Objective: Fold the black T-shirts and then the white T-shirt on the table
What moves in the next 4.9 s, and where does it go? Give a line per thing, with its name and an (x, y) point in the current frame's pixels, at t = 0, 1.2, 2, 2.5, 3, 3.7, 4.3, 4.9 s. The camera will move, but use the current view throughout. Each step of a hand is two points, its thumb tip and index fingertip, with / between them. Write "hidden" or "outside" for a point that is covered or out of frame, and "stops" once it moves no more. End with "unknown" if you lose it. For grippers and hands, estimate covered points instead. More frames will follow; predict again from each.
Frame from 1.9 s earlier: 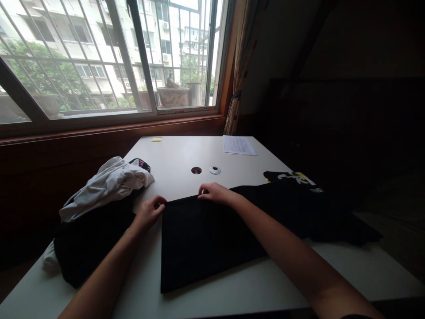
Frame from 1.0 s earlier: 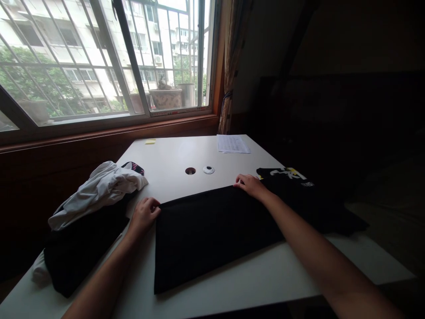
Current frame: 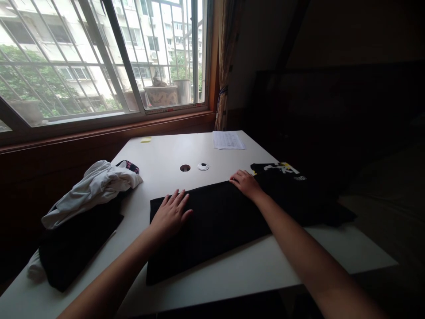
plain black T-shirt: (218, 222) (218, 217) stops
left hand: (191, 213)/(190, 196) (145, 208)/(149, 195) (199, 236)/(203, 214) (146, 233)/(146, 215) (144, 233)/(145, 216) (144, 233)/(145, 216) (145, 233)/(148, 216) (151, 202)/(152, 192)
right hand: (231, 181)/(231, 181) (265, 177)/(263, 171) (267, 182)/(277, 185) (271, 183)/(278, 190) unknown

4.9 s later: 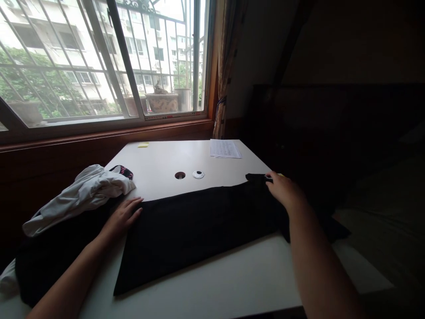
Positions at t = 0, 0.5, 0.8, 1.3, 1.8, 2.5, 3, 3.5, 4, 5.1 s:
plain black T-shirt: (211, 226) (185, 232) (169, 236) (166, 238) (177, 235) (199, 228) (188, 219) stops
left hand: (142, 210)/(144, 200) (138, 210)/(142, 201) (135, 209)/(140, 199) (135, 209)/(139, 200) (139, 211)/(144, 203) (151, 239)/(156, 227) (153, 234)/(152, 234) (162, 247)/(171, 237) (154, 245)/(172, 239) (158, 239)/(174, 238)
right hand: (268, 182)/(266, 177) (209, 182)/(206, 174) (162, 199)/(159, 190) (142, 222)/(144, 214) (201, 215)/(197, 203) (211, 187)/(209, 178) (186, 182)/(186, 176) (204, 216)/(200, 218) (227, 259)/(215, 248) (222, 260)/(216, 250)

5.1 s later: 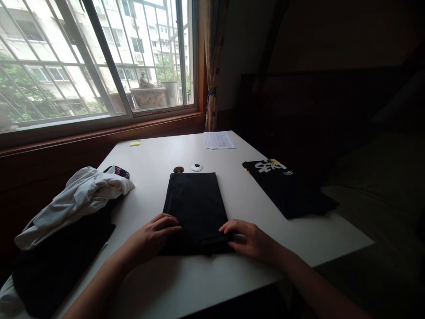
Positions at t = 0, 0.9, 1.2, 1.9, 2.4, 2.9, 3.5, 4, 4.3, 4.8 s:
plain black T-shirt: (196, 211) (196, 210) (200, 215) (205, 219) (205, 221) (210, 235) (211, 235) (212, 235) (213, 235) (210, 233)
left hand: (167, 233)/(184, 230) (170, 236)/(180, 231) (180, 256)/(191, 251) (181, 239)/(192, 232) (174, 223)/(181, 211) (168, 201)/(164, 193) (164, 194)/(161, 191) (170, 194)/(167, 189) (175, 192)/(168, 184) (173, 190)/(166, 183)
right hand: (233, 243)/(226, 236) (234, 240)/(223, 237) (243, 233)/(237, 232) (224, 199)/(223, 186) (214, 192)/(213, 179) (214, 187)/(212, 179) (215, 186)/(213, 179) (215, 186)/(213, 179) (213, 185)/(212, 179) (214, 184)/(211, 176)

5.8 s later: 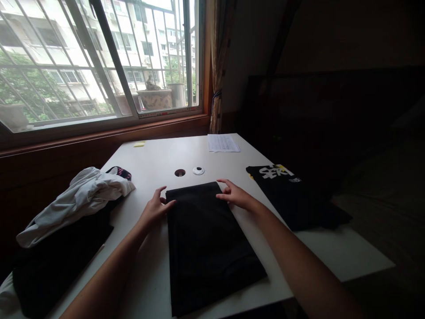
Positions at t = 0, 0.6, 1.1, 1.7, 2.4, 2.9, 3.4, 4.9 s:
plain black T-shirt: (209, 241) (210, 242) (209, 242) (208, 241) (199, 236) (194, 236) (189, 235) (193, 238)
left hand: (176, 200)/(168, 188) (175, 202)/(170, 191) (175, 201)/(171, 190) (172, 200)/(170, 191) (191, 214)/(197, 202) (185, 214)/(185, 197) (183, 210)/(179, 193) (174, 211)/(180, 201)
right hand: (217, 196)/(216, 182) (224, 205)/(217, 188) (233, 219)/(218, 196) (240, 234)/(220, 203) (211, 212)/(211, 208) (197, 236)/(191, 211) (217, 279)/(200, 252) (251, 266)/(238, 250)

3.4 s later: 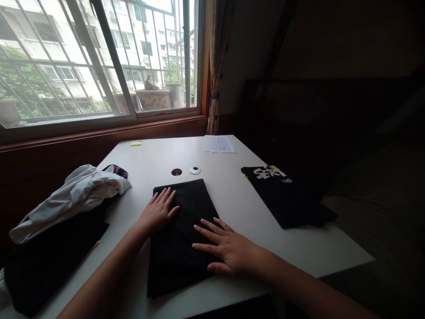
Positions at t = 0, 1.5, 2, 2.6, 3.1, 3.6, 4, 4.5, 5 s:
plain black T-shirt: (185, 232) (188, 235) (188, 232) (184, 236) (184, 231) (185, 235) (194, 249) (203, 226) (201, 223)
left hand: (179, 208)/(175, 192) (170, 208)/(176, 200) (180, 296)/(200, 258) (130, 299)/(165, 273) (142, 282)/(169, 261) (140, 272)/(163, 264) (134, 277)/(147, 264) (165, 186)/(162, 175) (183, 192)/(188, 182)
right hand: (210, 273)/(194, 247) (243, 261)/(231, 246) (240, 260)/(226, 252) (232, 266)/(219, 267) (232, 251)/(223, 250) (227, 256)/(218, 257) (254, 237)/(249, 232) (221, 168)/(222, 161) (206, 180)/(201, 174)

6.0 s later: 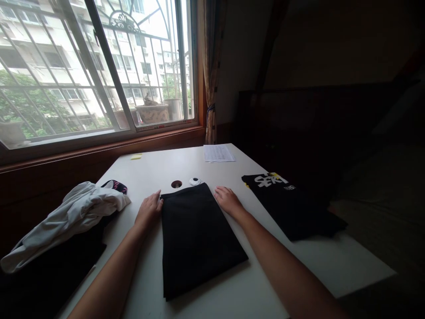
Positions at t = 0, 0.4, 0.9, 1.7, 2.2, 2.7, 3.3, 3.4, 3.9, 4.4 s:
plain black T-shirt: (198, 236) (198, 236) (198, 236) (198, 236) (198, 236) (199, 236) (213, 225) (216, 224) (223, 219) (230, 216)
left hand: (162, 200)/(161, 191) (166, 202)/(165, 190) (164, 201)/(165, 191) (161, 202)/(164, 192) (161, 202)/(164, 192) (161, 202)/(165, 192) (166, 203)/(169, 194) (169, 205)/(174, 196) (185, 220)/(195, 208) (187, 218)/(195, 207)
right hand: (216, 194)/(213, 191) (212, 195)/(211, 194) (211, 198)/(211, 193) (213, 198)/(210, 192) (211, 199)/(211, 191) (210, 203)/(207, 189) (222, 198)/(220, 184) (224, 197)/(223, 184) (233, 202)/(234, 186) (239, 191)/(228, 182)

